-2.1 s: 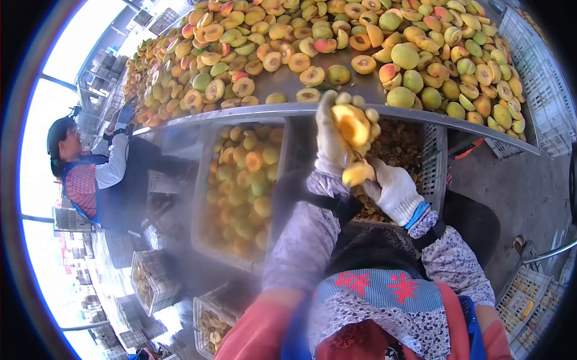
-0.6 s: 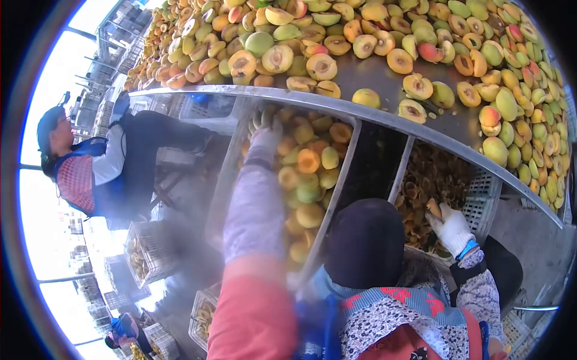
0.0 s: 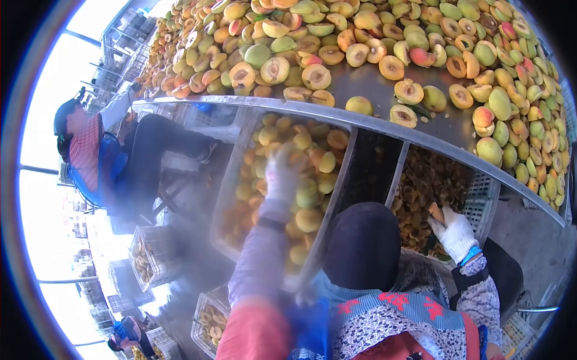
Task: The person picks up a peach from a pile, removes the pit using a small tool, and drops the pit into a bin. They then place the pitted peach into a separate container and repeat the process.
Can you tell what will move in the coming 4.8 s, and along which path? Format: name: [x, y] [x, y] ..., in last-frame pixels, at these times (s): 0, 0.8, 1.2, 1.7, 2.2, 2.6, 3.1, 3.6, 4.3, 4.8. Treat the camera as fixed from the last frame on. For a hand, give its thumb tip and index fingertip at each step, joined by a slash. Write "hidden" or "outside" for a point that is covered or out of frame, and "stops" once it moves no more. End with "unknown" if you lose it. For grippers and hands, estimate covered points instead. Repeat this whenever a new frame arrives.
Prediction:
wooden-handled pitting tool: [435, 212] [437, 214] [437, 206] [483, 195] [496, 194] [476, 190] [462, 192] [471, 211] [462, 213] [464, 203]
orange peach half: [461, 96] [461, 96] [461, 96] [477, 129] [495, 182] [483, 177] [480, 188] [480, 197] hidden hidden
left hand: [300, 159]/[293, 145] [333, 155]/[327, 138] [318, 136]/[309, 126] [472, 106]/[469, 88] [514, 156]/[505, 155] [483, 136]/[495, 151] [481, 147]/[490, 173] [489, 148]/[489, 193] [341, 139]/[333, 142] [464, 104]/[454, 81]
right hand: [431, 222]/[442, 219] [432, 223]/[442, 218] [435, 223]/[447, 217] [479, 207]/[486, 207] [494, 207]/[491, 198] [472, 206]/[472, 207] [460, 210]/[452, 212] [468, 222]/[451, 241] [460, 224]/[465, 223] [461, 218]/[469, 214]

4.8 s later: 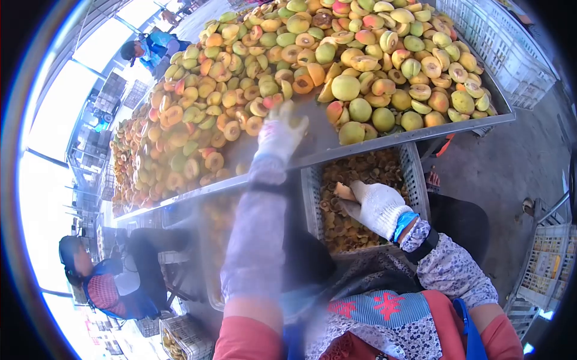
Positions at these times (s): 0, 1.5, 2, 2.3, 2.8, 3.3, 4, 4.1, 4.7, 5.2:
wooden-handled pitting tool: [343, 191] [329, 187] [327, 198] [351, 205] [357, 209] [353, 211] [352, 214] [352, 212] [334, 199] [345, 188]
green-yellow peach half: hidden [322, 176] [322, 176] [279, 171] hidden hidden hidden hidden hidden hidden
left hand: [300, 119]/[287, 107] [308, 147]/[329, 154] [298, 154]/[315, 164] [245, 161]/[260, 160] [218, 265]/[210, 266] [233, 241]/[223, 244] [219, 266]/[209, 263] [217, 262]/[206, 260] [302, 101]/[296, 90] [319, 107]/[314, 90]
right hand: [345, 204]/[358, 195] [332, 200]/[343, 227] [331, 210]/[340, 228] [354, 214]/[362, 207] [354, 218]/[365, 212] [350, 221]/[359, 214] [351, 223]/[361, 215] [350, 222]/[360, 214] [336, 210]/[349, 202] [347, 200]/[360, 191]

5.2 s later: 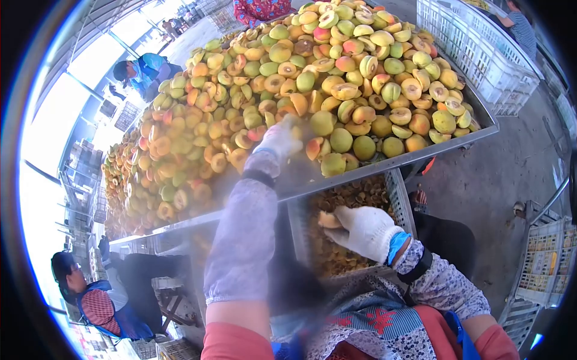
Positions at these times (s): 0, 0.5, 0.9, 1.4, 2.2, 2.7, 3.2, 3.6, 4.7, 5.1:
wooden-handled pitting tool: [327, 220] [328, 189] [324, 193] [320, 205] [318, 218] [321, 223] [341, 232] [330, 235] [330, 194] [320, 207]
large green-yellow peach half: [322, 123] [316, 182] [306, 188] [305, 196] [307, 203] [315, 208] [228, 235] hidden hidden hidden
pale yellow peach half: hidden [291, 137] [291, 137] [291, 137] [291, 137] [291, 137] [291, 137] [291, 137] [293, 159] [303, 197]
left hand: [301, 139]/[296, 122] [298, 172]/[325, 163] [279, 175]/[308, 167] [278, 183]/[296, 174] [283, 181]/[308, 183] [296, 180]/[323, 192] [213, 217]/[229, 218] [248, 224]/[236, 215] [280, 142]/[284, 141] [277, 177]/[295, 174]
right hand: [329, 232]/[342, 222] [324, 203]/[329, 195] [325, 210]/[328, 203] [313, 217]/[315, 224] [310, 230]/[320, 246] [318, 233]/[333, 254] [342, 241]/[354, 235] [331, 244]/[344, 238] [329, 211]/[337, 204] [321, 222]/[330, 221]

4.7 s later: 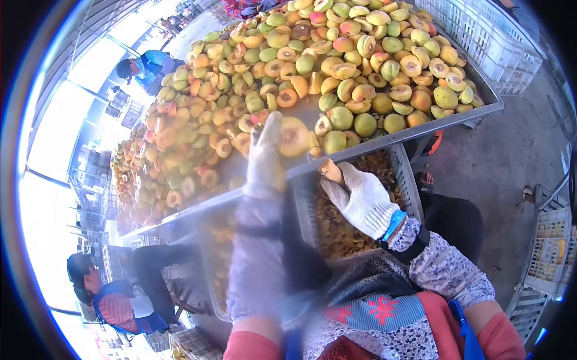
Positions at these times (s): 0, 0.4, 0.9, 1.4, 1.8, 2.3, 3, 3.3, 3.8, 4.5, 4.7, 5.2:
wooden-handled pitting tool: [328, 168] [320, 182] [317, 194] [317, 200] [318, 201] [313, 208] [335, 214] [330, 213] [330, 194] [323, 177] [317, 181] [320, 190]
pale yellow peach half: [292, 137] [302, 173] [306, 183] [308, 186] [312, 185] [305, 188] hidden hidden hidden hidden hidden hidden
red-orange peach half: [314, 129] [314, 129] [314, 129] [314, 129] [314, 129] [314, 129] [314, 129] [314, 129] [300, 148] [301, 173] [300, 175] [304, 180]
left hand: [277, 120]/[283, 120] [275, 154]/[294, 150] [282, 161]/[297, 165] [291, 159]/[308, 170] [300, 162]/[310, 172] [270, 162]/[286, 172] [245, 209]/[235, 205] [242, 209]/[236, 205] [309, 149]/[295, 135] [272, 153]/[299, 150] [272, 157]/[299, 152] [277, 159]/[300, 160]
right hand: [328, 186]/[336, 178] [321, 197]/[331, 197] [316, 207]/[323, 208] [314, 209]/[322, 231] [313, 208]/[327, 231] [313, 226]/[321, 235] [335, 223]/[350, 217] [331, 223]/[345, 214] [333, 207]/[345, 196] [321, 193]/[329, 189] [311, 194]/[320, 196] [316, 203]/[320, 210]

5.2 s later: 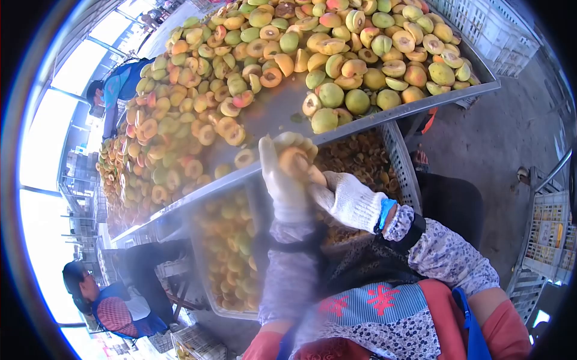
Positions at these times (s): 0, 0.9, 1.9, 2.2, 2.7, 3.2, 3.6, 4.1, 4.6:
wooden-handled pitting tool: [312, 173] [307, 186] [336, 198] [324, 198] [333, 188] [326, 160] [301, 161] [294, 173] [298, 186]
pale green peach half: hidden hidden hidden hidden hidden [262, 115] [278, 156] [275, 166] [280, 173]
left hand: [262, 141]/[288, 140] [280, 137]/[300, 160] [216, 247]/[211, 242] [250, 266]/[241, 260] [341, 95]/[328, 77] [250, 103]/[267, 102] [241, 142]/[280, 134] [247, 154]/[277, 145] [243, 157]/[269, 149]
right hand: [309, 187]/[313, 195] [306, 193]/[321, 221] [334, 208]/[346, 200] [326, 211]/[339, 202] [334, 198]/[349, 192] [327, 178]/[336, 169] [303, 178]/[311, 171] [297, 189]/[304, 185] [292, 198]/[302, 208]

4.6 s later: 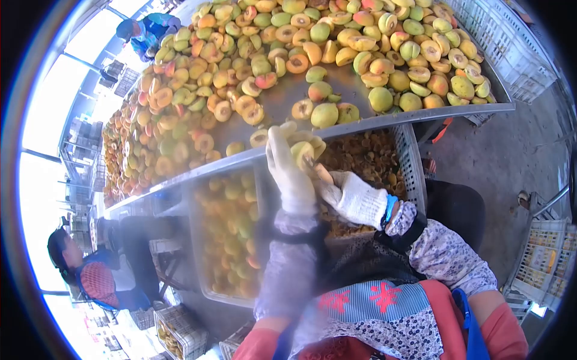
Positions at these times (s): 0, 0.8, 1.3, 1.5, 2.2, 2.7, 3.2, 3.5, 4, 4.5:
wooden-handled pitting tool: [318, 171] [328, 187] [349, 184] [349, 187] [340, 183] [348, 180] [340, 149] [333, 137] [326, 153] [331, 161]
pale green peach half: [303, 155] [319, 167] [219, 182] hidden hidden hidden hidden hidden hidden hidden
red-blushed green peach half: [319, 91] [319, 91] [319, 91] [319, 91] [319, 91] [306, 89] [288, 86] [314, 122] [314, 136] [323, 141]
left hand: [269, 133]/[294, 129] [316, 132]/[332, 150] [191, 169]/[209, 160] [192, 227]/[196, 219] [218, 203]/[217, 190] [329, 95]/[322, 85] [284, 78]/[287, 72] [285, 103]/[317, 97] [286, 114]/[318, 116] [296, 116]/[328, 123]
right hand: [312, 181]/[318, 194] [319, 196]/[336, 216] [347, 194]/[362, 189] [347, 195]/[360, 189] [340, 194]/[347, 185] [346, 187]/[350, 175] [342, 167]/[351, 156] [333, 154]/[341, 149] [321, 169]/[324, 170] [324, 175]/[319, 179]

